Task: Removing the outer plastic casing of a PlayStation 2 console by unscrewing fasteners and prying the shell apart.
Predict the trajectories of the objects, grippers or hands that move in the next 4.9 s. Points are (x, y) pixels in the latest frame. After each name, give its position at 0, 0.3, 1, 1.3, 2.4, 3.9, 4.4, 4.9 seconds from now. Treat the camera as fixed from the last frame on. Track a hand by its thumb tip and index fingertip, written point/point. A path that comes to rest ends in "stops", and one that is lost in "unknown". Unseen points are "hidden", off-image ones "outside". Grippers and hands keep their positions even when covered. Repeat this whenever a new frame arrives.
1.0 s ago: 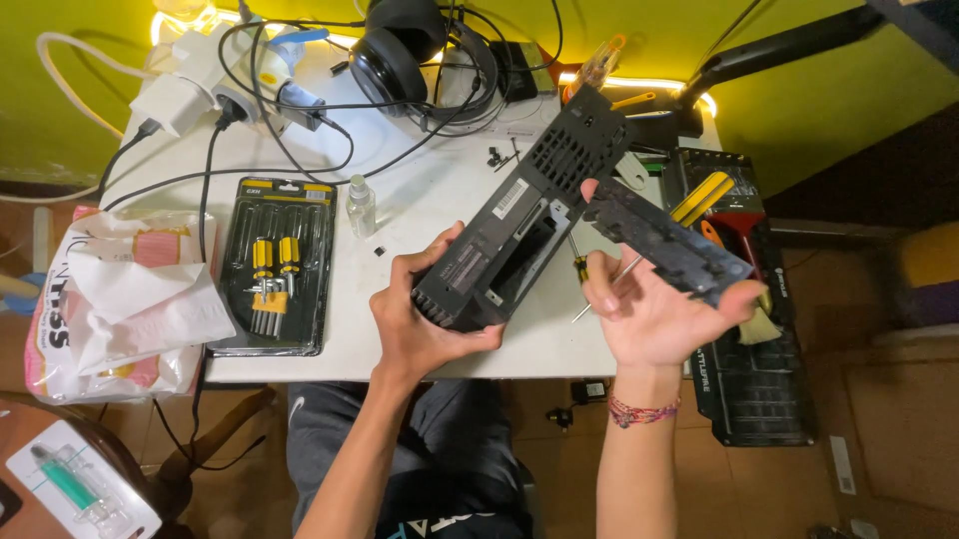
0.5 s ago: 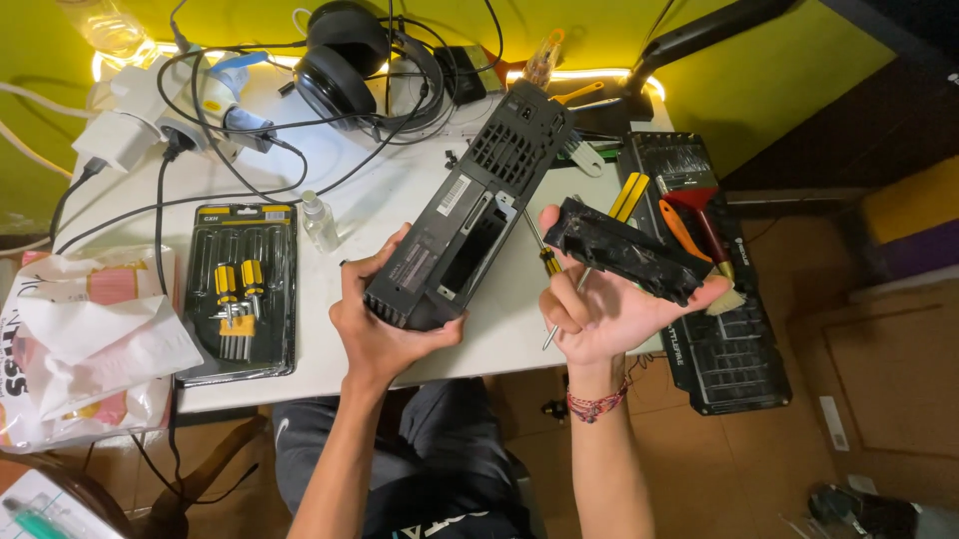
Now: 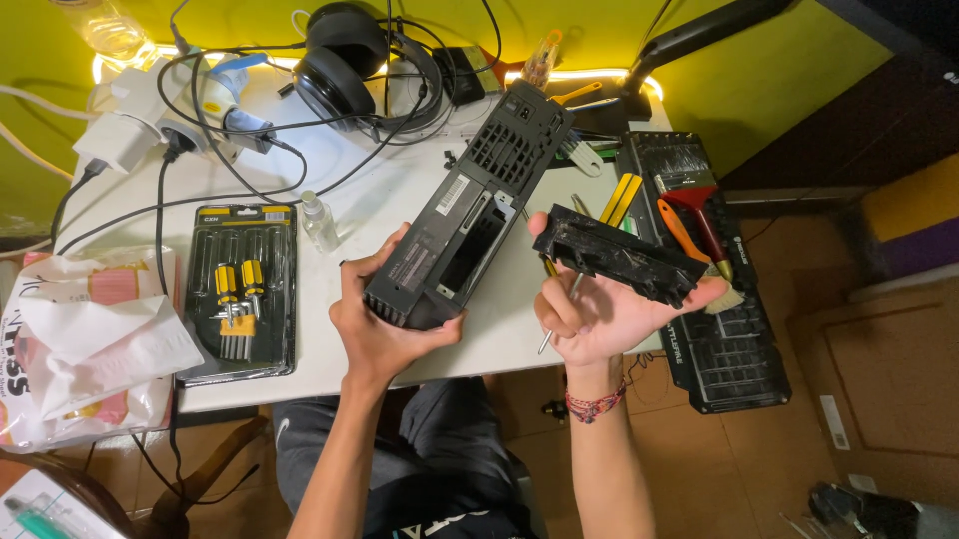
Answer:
black plastic expansion bay cover: (619, 256) (619, 257) (616, 277) (626, 233) (560, 209) stops
long yellow-and-black screwdriver: (610, 217) (613, 218) (664, 304) (654, 249) (602, 194) (577, 283) (539, 272) (553, 281)
left hand: (467, 309)/(393, 255) (467, 310)/(393, 254) (468, 311)/(393, 253) (470, 308)/(397, 251) (473, 312)/(392, 257) (466, 306)/(393, 256) (458, 309)/(391, 250) (416, 295)/(390, 248)
right hand: (716, 288)/(552, 202) (699, 297)/(544, 237) (637, 295)/(633, 301) (623, 252)/(634, 255) (582, 219)/(596, 213) (569, 287)/(549, 276) (524, 286)/(500, 274) (540, 293)/(516, 288)

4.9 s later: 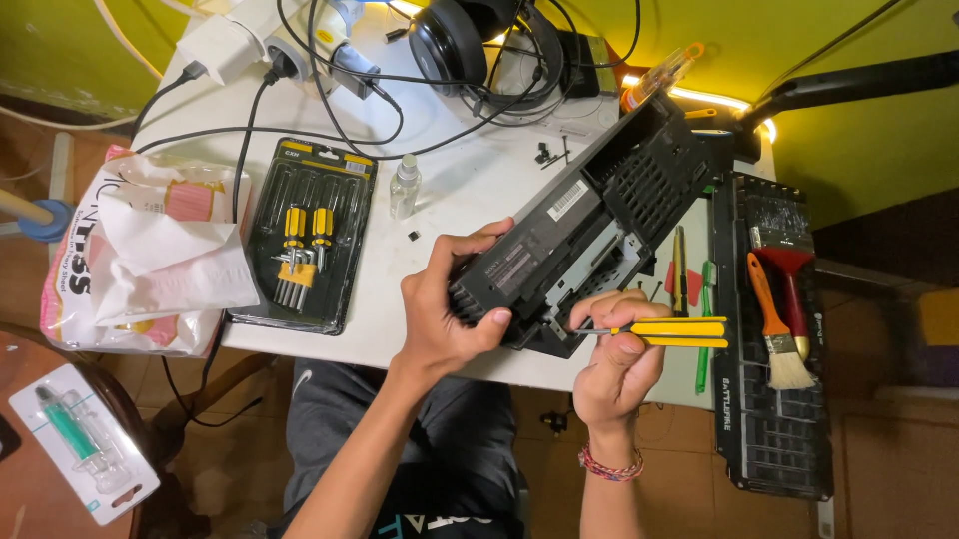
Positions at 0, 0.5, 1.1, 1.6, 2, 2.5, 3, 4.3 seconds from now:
black PlayStation 2 console: (581, 228) (587, 228) (579, 221) (583, 226) (579, 233) (551, 264) (537, 289) (541, 293)
long yellow-and-black screwdriver: (659, 331) (625, 346) (686, 341) (752, 258) (704, 249) (712, 250) (714, 294) (704, 359)
left hand: (515, 309)/(491, 246) (528, 325)/(497, 251) (516, 318)/(493, 238) (515, 322)/(497, 238) (503, 334)/(504, 247) (449, 359)/(469, 277) (430, 388)/(466, 319) (396, 317)/(465, 320)
right hand: (644, 340)/(610, 323) (614, 355)/(588, 328) (681, 358)/(632, 323) (725, 238)/(709, 248) (688, 227)/(675, 229) (674, 236)/(685, 249) (661, 279)/(684, 292) (639, 343)/(670, 353)

